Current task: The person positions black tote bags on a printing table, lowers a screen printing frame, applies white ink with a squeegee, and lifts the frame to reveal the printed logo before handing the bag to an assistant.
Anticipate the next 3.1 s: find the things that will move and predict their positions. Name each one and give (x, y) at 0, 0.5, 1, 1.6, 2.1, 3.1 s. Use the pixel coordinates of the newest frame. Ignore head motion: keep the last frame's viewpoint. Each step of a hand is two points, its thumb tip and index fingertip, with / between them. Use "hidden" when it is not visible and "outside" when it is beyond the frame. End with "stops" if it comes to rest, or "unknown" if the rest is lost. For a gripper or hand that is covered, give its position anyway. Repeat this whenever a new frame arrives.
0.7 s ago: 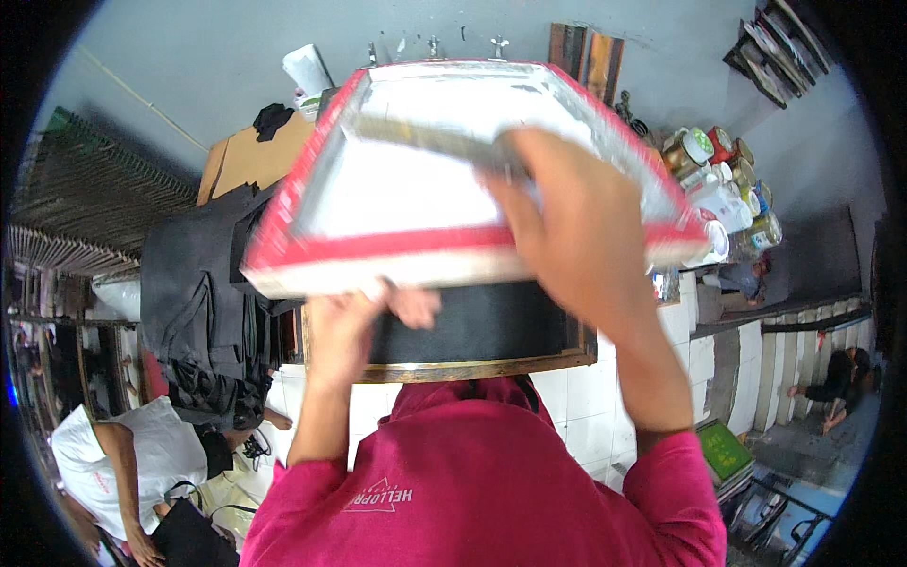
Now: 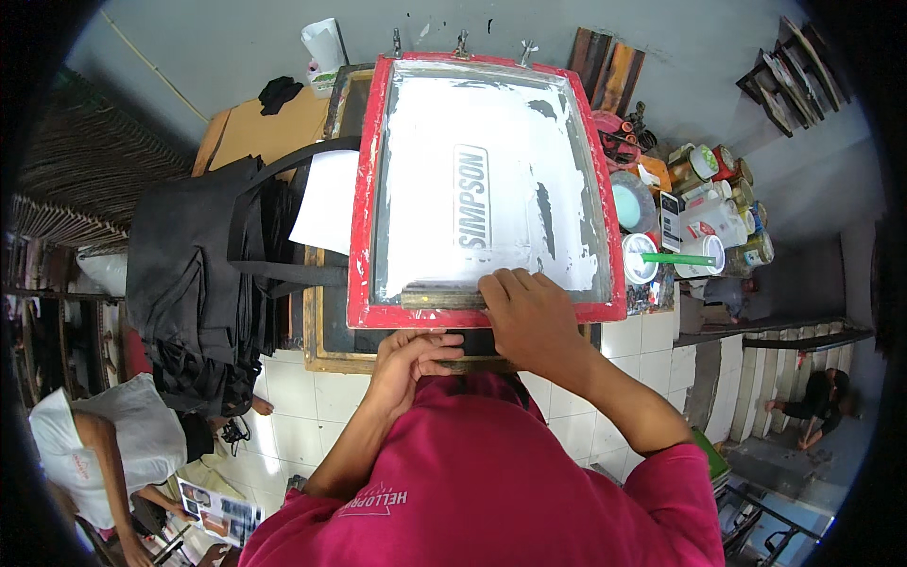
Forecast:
wooden squeegee: (468, 298) (459, 98) (454, 94) (446, 93) stops
left hand: (432, 341)/(442, 332) (416, 341)/(444, 335) (390, 137)/(390, 122) (408, 97)/(408, 82) stops
right hand: (498, 302)/(492, 289) (480, 110)/(478, 94) (463, 101)/(463, 86) (456, 102)/(460, 88) (446, 111)/(456, 90) (448, 110)/(460, 90)

